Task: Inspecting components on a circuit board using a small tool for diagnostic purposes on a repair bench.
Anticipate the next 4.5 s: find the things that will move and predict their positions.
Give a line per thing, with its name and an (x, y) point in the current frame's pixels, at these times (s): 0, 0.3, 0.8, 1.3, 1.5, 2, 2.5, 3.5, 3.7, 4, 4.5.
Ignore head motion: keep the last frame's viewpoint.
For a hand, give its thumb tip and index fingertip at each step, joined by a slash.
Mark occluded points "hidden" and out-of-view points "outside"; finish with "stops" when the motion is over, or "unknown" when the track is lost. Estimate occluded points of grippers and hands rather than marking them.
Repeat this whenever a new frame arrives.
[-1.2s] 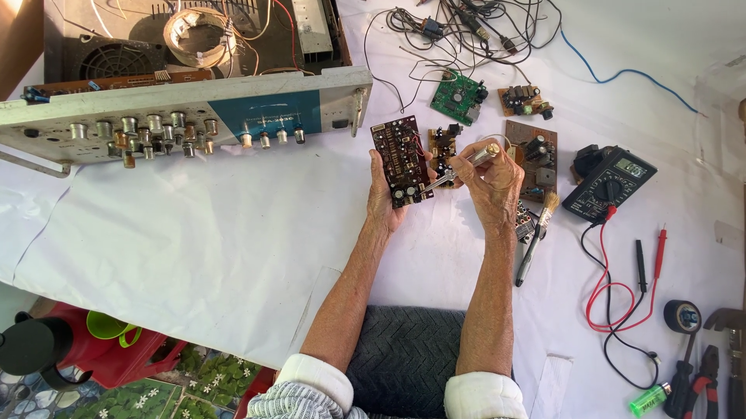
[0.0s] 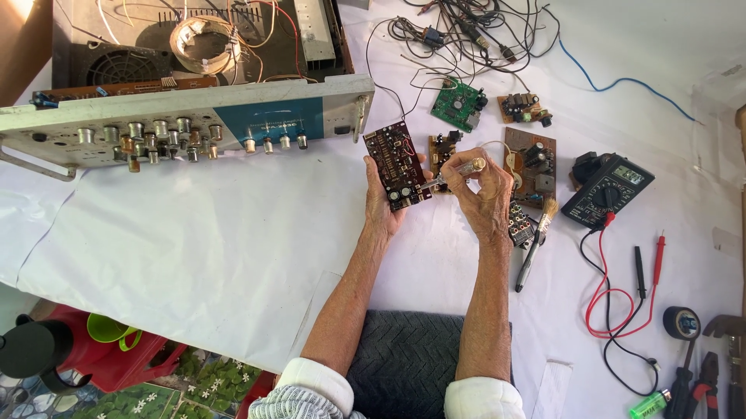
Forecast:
dark brown circuit board: (397, 166) (397, 167) (396, 165) (395, 165) (395, 166) (397, 165) (406, 168) (419, 174) (422, 177) (423, 178) (428, 180)
clear-handled tester screwdriver: (455, 175) (453, 173) (448, 174) (451, 173) (450, 174) (460, 170) (473, 166) (506, 156) (504, 155) (505, 156) (491, 158)
left hand: (364, 157)/(407, 146) (363, 156)/(406, 146) (364, 156)/(405, 145) (362, 156)/(402, 143) (362, 157)/(401, 143) (364, 157)/(407, 145) (373, 155)/(423, 152) (392, 155)/(442, 163) (396, 156)/(445, 166) (399, 155)/(446, 166) (406, 157)/(449, 168)
right hand: (442, 164)/(447, 165) (440, 163)/(446, 166) (431, 166)/(437, 167) (439, 163)/(443, 165) (436, 165)/(441, 165) (453, 160)/(456, 158) (474, 151)/(475, 150) (532, 147)/(524, 140) (528, 148)/(524, 139) (527, 150)/(522, 139) (507, 149)/(503, 144)

